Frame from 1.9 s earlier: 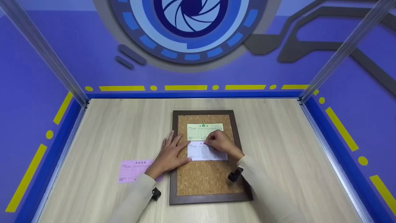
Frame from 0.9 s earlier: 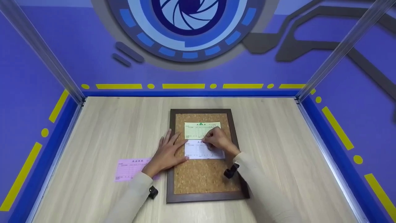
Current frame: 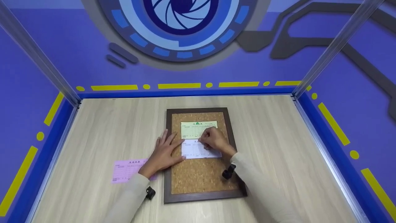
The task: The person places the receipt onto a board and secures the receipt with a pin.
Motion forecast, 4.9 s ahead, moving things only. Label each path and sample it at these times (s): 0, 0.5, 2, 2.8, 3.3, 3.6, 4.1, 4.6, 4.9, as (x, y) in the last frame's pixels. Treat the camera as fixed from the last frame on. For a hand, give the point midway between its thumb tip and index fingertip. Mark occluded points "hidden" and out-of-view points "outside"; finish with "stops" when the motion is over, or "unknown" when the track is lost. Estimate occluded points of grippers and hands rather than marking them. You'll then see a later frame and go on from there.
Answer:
right hand: (203, 142) (202, 143) (202, 143) (223, 140) (230, 142) stops

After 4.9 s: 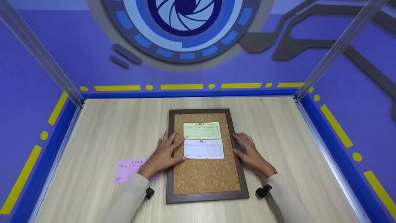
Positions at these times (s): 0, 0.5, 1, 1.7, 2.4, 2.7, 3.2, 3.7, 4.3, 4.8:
left hand: (187, 150) (174, 147) (165, 151) (149, 157) (133, 165) (130, 167) (129, 169) (127, 166) stops

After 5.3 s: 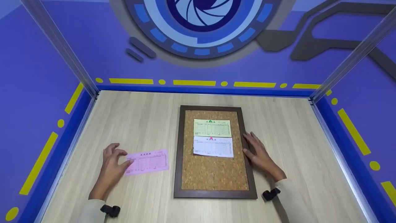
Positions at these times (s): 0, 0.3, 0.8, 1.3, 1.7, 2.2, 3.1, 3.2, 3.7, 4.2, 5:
left hand: (132, 161) (132, 160) (132, 159) (132, 159) (132, 159) (130, 155) (128, 152) (128, 152) (127, 151) (129, 147) (134, 145)

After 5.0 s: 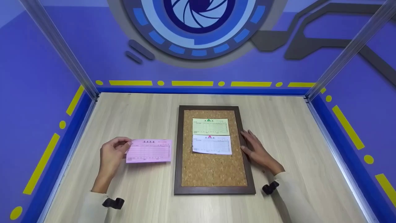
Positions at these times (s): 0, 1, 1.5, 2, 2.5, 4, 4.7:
pink receipt: (149, 151) (157, 149) (162, 150) (166, 149) (170, 150) (190, 147) (204, 152)
left hand: (134, 144) (141, 142) (146, 143) (150, 142) (154, 142) (173, 140) (187, 145)
right hand: (243, 140) (240, 141) (235, 144) (229, 148) (217, 152) (212, 156) (226, 160)

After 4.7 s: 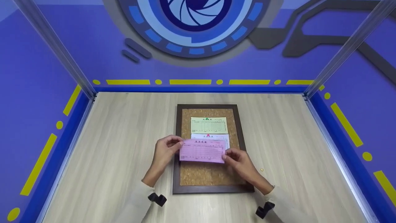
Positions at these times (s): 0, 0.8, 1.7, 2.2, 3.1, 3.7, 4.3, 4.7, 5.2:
pink receipt: (202, 151) (210, 157) (210, 163) stops
left hand: (185, 144) (193, 151) (194, 155) (195, 157) (195, 156) (195, 157) (194, 156) (195, 157) (196, 159)
right hand: (224, 159) (231, 164) (232, 172) stops

